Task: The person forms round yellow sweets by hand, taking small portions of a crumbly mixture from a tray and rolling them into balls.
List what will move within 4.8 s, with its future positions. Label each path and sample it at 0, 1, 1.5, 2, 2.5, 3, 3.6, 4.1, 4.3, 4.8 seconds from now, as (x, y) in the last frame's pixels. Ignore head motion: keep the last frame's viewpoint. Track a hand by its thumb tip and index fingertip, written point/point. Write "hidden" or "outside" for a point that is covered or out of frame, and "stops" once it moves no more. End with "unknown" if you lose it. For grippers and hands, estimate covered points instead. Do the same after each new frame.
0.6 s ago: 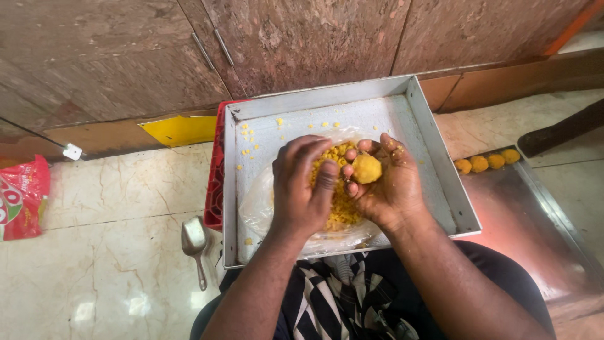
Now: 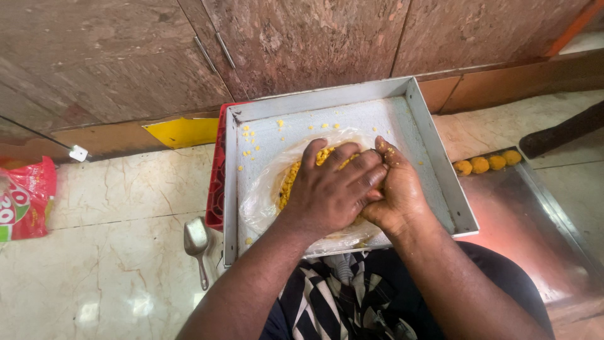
round yellow sweet ball: hidden hidden (368, 173) (344, 167) (353, 169) (361, 171) (360, 157) (377, 174) (359, 161) (375, 174)
left hand: (374, 187)/(380, 170) (383, 187)/(379, 174) (383, 181)/(374, 150) (353, 154)/(357, 153) (379, 193)/(373, 170) (348, 157)/(350, 136) (304, 168)/(296, 138) (287, 187)/(282, 170) (287, 187)/(284, 171) (289, 186)/(290, 177)
right hand: (379, 134)/(365, 151) (378, 139)/(357, 149) (384, 143)/(353, 149) (379, 147)/(346, 153) (375, 141)/(351, 150) (370, 137)/(344, 143) (383, 140)/(361, 140) (383, 135)/(388, 161) (378, 136)/(363, 143) (381, 133)/(382, 158)

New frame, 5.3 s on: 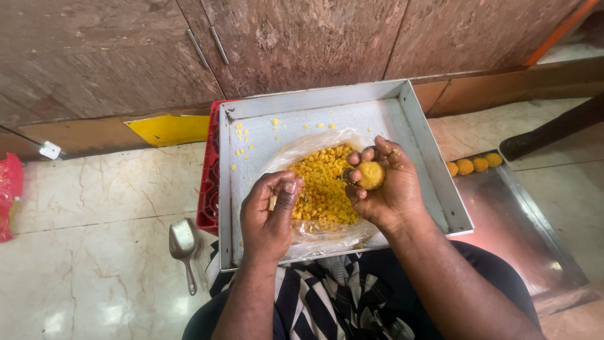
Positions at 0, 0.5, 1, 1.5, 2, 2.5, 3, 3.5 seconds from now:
round yellow sweet ball: (370, 176) (350, 163) (353, 170) (339, 169) (367, 163) (369, 167) (382, 156) (402, 160)
left hand: (292, 188)/(293, 176) (294, 188)/(295, 177) (293, 188)/(296, 178) (295, 188)/(298, 179) (299, 189)/(298, 178) (309, 190)/(308, 182) (313, 193)/(308, 185) (317, 191)/(313, 184)
right hand: (382, 139)/(370, 153) (370, 151)/(356, 152) (372, 139)/(360, 151) (332, 182)/(344, 149) (360, 184)/(360, 155) (372, 187)/(368, 154) (397, 144)/(370, 141) (398, 172)/(389, 131)

